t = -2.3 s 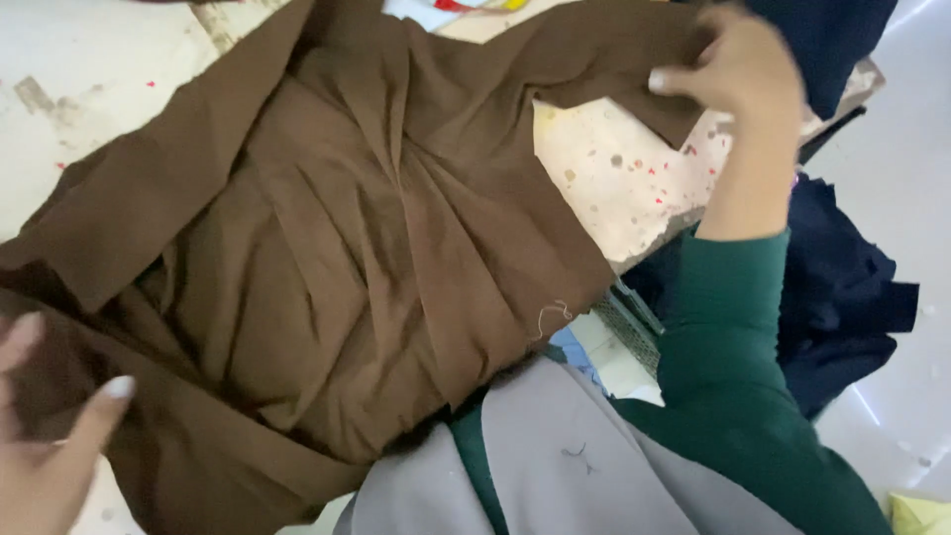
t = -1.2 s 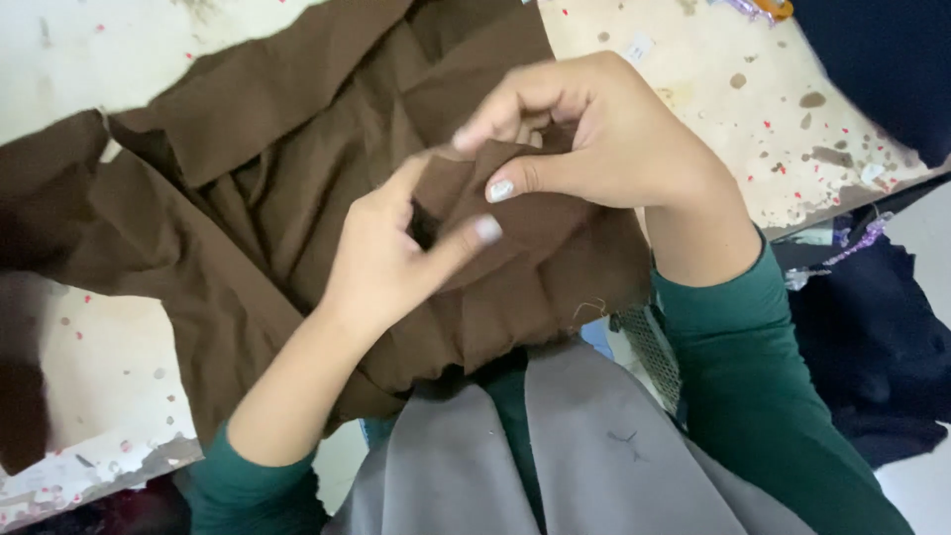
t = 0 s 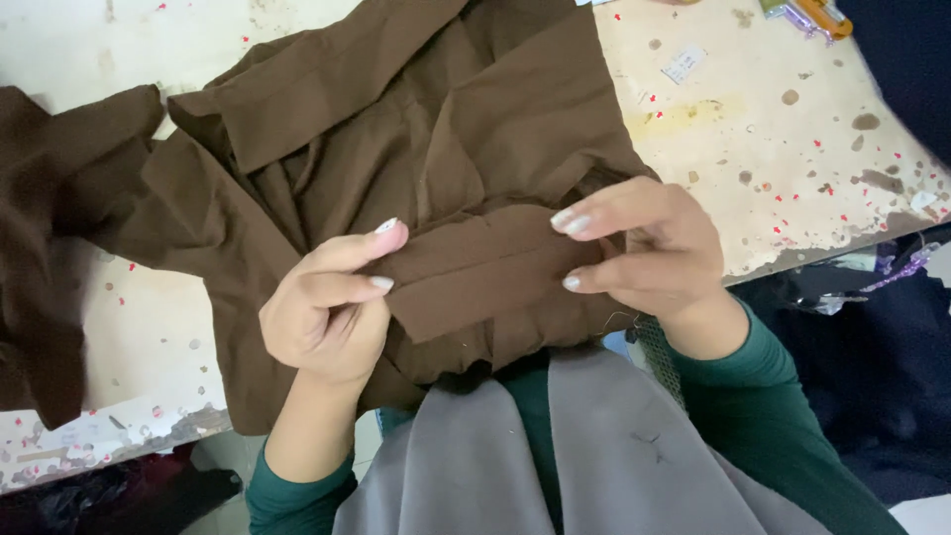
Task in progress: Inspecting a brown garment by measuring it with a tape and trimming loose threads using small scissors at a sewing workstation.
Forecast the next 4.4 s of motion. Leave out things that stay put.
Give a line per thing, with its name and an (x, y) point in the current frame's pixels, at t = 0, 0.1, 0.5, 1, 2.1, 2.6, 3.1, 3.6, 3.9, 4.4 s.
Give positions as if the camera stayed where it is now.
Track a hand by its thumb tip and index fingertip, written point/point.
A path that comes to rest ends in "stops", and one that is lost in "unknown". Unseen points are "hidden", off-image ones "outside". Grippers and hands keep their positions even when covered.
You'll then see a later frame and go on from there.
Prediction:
brown garment: (416, 215) (416, 215) (417, 222) (448, 226) (414, 231) (442, 185) (441, 175) (444, 186) (439, 187) (431, 186)
orange-handled thread snips: (817, 15) (817, 15) (817, 15) (817, 15) hidden outside outside outside outside (567, 23)
left hand: (387, 269)/(384, 292) (390, 278)/(382, 299) (379, 266)/(380, 290) (348, 182)/(357, 150) (355, 222)/(377, 178) (426, 133)/(460, 115) (442, 147)/(479, 114) (477, 151)/(454, 103) (469, 149)/(454, 152) (409, 138)/(421, 162)
right hand: (558, 249)/(569, 287) (562, 254)/(583, 281) (579, 244)/(579, 282) (746, 5)/(739, 8) outside/(856, 4) (541, 54)/outside (580, 39)/outside (564, 32)/(581, 14) (558, 27)/(568, 14) (487, 74)/(508, 56)

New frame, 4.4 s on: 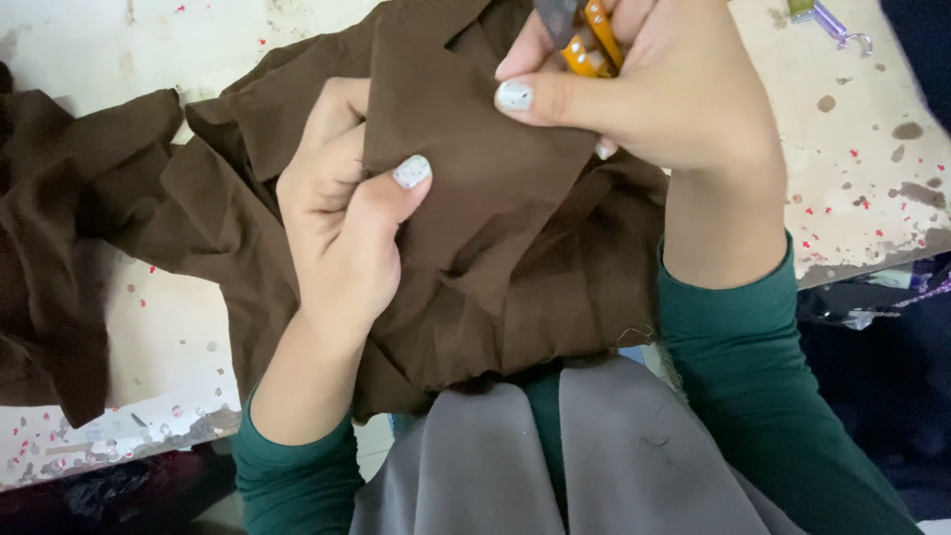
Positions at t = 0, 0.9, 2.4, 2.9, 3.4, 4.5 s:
brown garment: (438, 208) (432, 214) (452, 207) (453, 212) (453, 211) (412, 189)
orange-handled thread snips: (585, 40) (574, 43) (556, 100) (544, 98) (547, 96) (558, 125)
left hand: (415, 163)/(428, 185) (403, 183)/(409, 215) (443, 149)/(410, 216) (444, 164)/(431, 219) (439, 162)/(423, 214) (414, 185)/(425, 167)
right hand: (499, 90)/(522, 71) (490, 94)/(512, 78) (482, 136)/(511, 147) (482, 148)/(510, 151) (481, 150)/(510, 152) (497, 140)/(503, 90)

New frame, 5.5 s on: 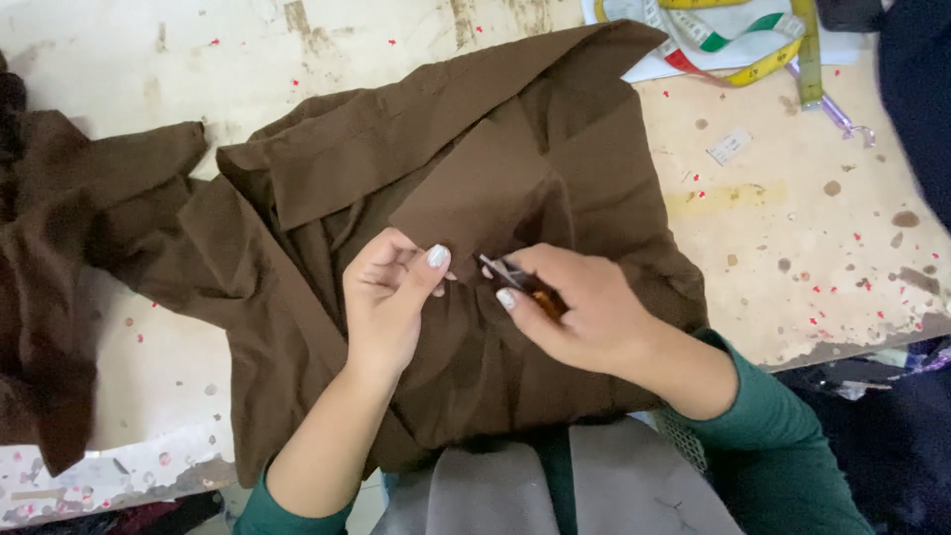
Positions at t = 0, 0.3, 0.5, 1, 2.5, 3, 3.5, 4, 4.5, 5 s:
orange-handled thread snips: (528, 287) (514, 290) (515, 286) (517, 288) (576, 250) (524, 294) (516, 288) stops
left hand: (437, 250)/(440, 252) (448, 259)/(448, 260) (448, 259)/(448, 262) (446, 264)/(446, 265) (441, 264)/(445, 263) (451, 262)/(454, 267) (452, 266)/(449, 278) (451, 265)/(446, 283) (453, 266)/(448, 284) (457, 265)/(454, 277)
right hand: (510, 286)/(504, 281) (508, 288)/(510, 290) (510, 282)/(511, 287) (510, 283)/(513, 292) (539, 261)/(547, 226) (516, 293)/(518, 292) (509, 284)/(508, 285) stops

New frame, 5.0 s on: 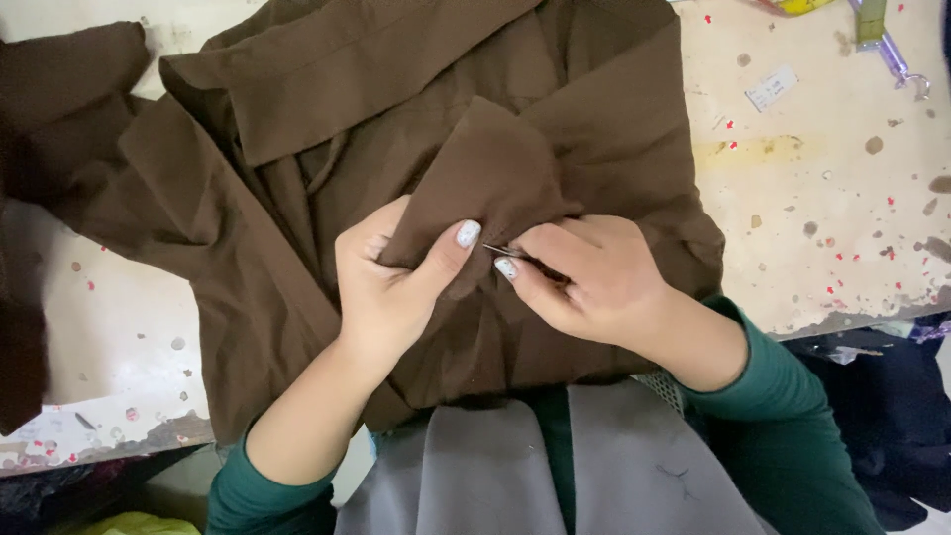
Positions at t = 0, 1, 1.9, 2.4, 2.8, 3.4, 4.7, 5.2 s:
brown garment: (443, 193) (411, 218) (468, 209) (459, 204) (462, 192) (466, 192) (460, 192) (458, 194)
orange-handled thread snips: (528, 260) (509, 263) (645, 195) (586, 235) (545, 263) stops
left hand: (464, 227)/(459, 240) (450, 237)/(436, 270) (529, 264)/(521, 236) (496, 242)/(506, 245) (461, 215)/(476, 219) (456, 224)/(480, 224) (453, 229)/(483, 235) (453, 224)/(483, 241)
right hand: (520, 251)/(520, 255) (522, 250)/(503, 278) (559, 189)/(580, 207) (595, 172)/(591, 114) (513, 262)/(528, 260) (504, 264)/(520, 255) (509, 259)/(526, 261) (510, 258)/(529, 261)

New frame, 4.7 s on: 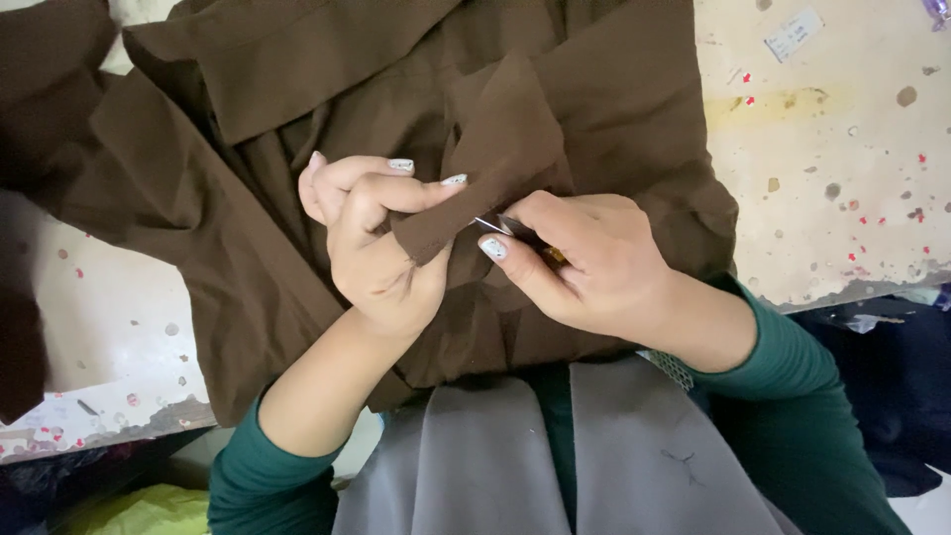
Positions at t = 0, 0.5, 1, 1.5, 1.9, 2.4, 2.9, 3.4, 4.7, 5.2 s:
brown garment: (441, 163) (440, 166) (438, 163) (442, 185) (422, 172) (425, 166) (428, 169) (429, 170) (408, 179) (423, 179)
orange-handled thread snips: (532, 241) (532, 240) (550, 236) (574, 166) (532, 233) (524, 239) (520, 237) (520, 238) (620, 169) (650, 116)
left hand: (436, 205)/(468, 210) (436, 199)/(469, 217) (438, 192)/(464, 195) (482, 212)/(458, 233) (412, 186)/(399, 203) (442, 206)/(407, 168) (446, 209)/(414, 177) (446, 209)/(415, 178) (439, 200)/(407, 157) (447, 200)/(418, 192)
right hand: (499, 236)/(517, 237) (500, 234)/(521, 236) (511, 232)/(528, 234) (557, 130)/(531, 139) (508, 226)/(503, 221) (497, 225)/(505, 227) (500, 224)/(503, 225) (498, 227)/(502, 229) (568, 190)/(599, 146) (625, 80)/(624, 93)

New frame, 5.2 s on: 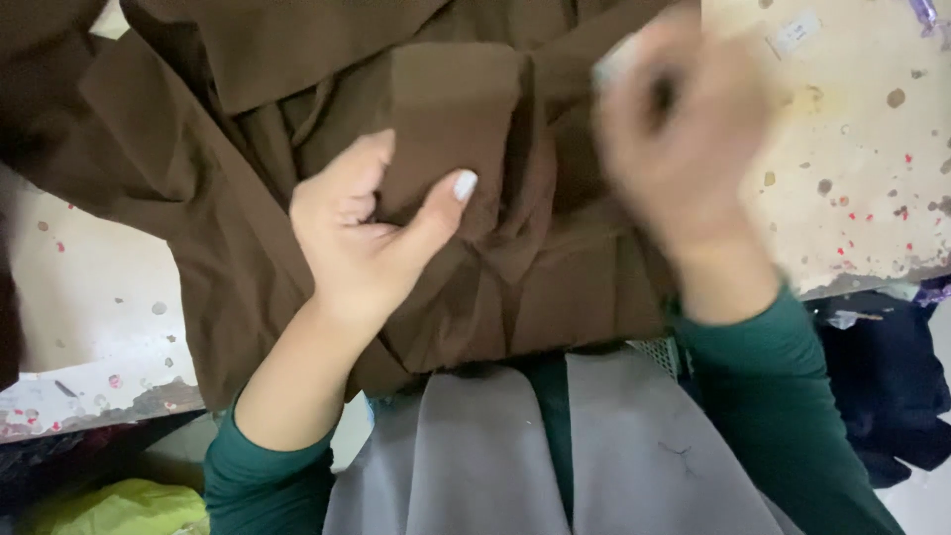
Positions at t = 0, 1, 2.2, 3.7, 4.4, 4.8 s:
orange-handled thread snips: (661, 97) (539, 203) (538, 198) (532, 215) stops
left hand: (461, 171)/(432, 163) (457, 187)/(425, 169) (461, 188)/(429, 174) (464, 193)/(426, 168) (464, 192)/(426, 181) (465, 197)/(426, 190)
right hand: (639, 59)/(636, 74) (513, 187)/(523, 198) (522, 184)/(522, 197) (513, 200)/(520, 213) stops

